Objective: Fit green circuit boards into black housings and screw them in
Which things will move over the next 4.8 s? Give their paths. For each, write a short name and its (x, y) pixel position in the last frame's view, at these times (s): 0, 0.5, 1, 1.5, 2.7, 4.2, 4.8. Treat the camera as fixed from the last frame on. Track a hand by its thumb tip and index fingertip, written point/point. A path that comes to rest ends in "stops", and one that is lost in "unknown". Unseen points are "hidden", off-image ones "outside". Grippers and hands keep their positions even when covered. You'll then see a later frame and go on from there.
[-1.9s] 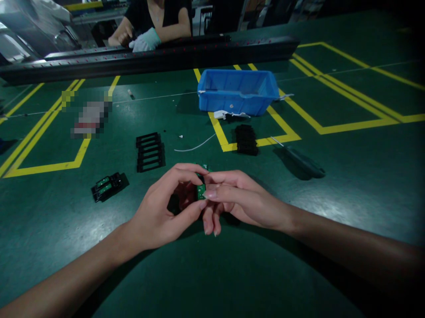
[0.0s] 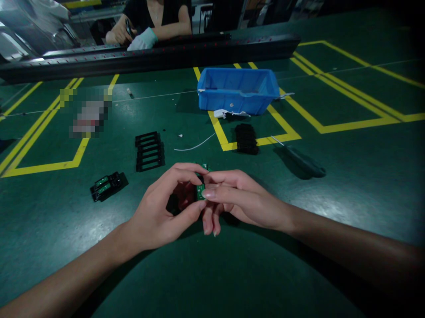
right hand: (201, 193)/(204, 202) (202, 190)/(200, 200) (202, 182)/(193, 197) (201, 181)/(196, 198) (200, 195)/(199, 201) (199, 197)/(199, 202) (198, 199)/(201, 203)

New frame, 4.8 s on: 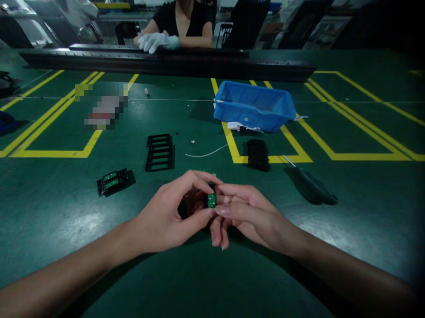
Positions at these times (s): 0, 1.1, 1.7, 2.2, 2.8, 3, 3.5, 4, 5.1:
left hand: (213, 213)/(212, 197) (212, 213)/(214, 195) (213, 214)/(215, 196) (213, 214)/(215, 195) (212, 218)/(218, 202) (213, 218)/(219, 203) (213, 220)/(219, 205) (213, 220)/(219, 203) (213, 222)/(216, 201)
right hand: (211, 210)/(214, 214) (213, 210)/(210, 210) (212, 211)/(210, 211) (212, 210)/(210, 211) (209, 207)/(203, 211) (208, 209)/(205, 216) (208, 207)/(202, 212) (208, 207)/(202, 212) (211, 209)/(207, 218)

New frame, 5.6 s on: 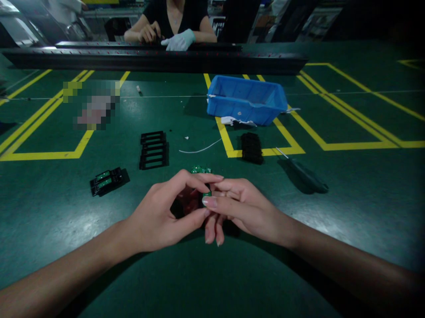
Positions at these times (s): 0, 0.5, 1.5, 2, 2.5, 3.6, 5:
right hand: (203, 201)/(206, 213) (202, 201)/(204, 210) (202, 200)/(202, 211) (202, 200)/(201, 209) (202, 201)/(198, 206) (203, 200)/(201, 208) (203, 199)/(202, 210)

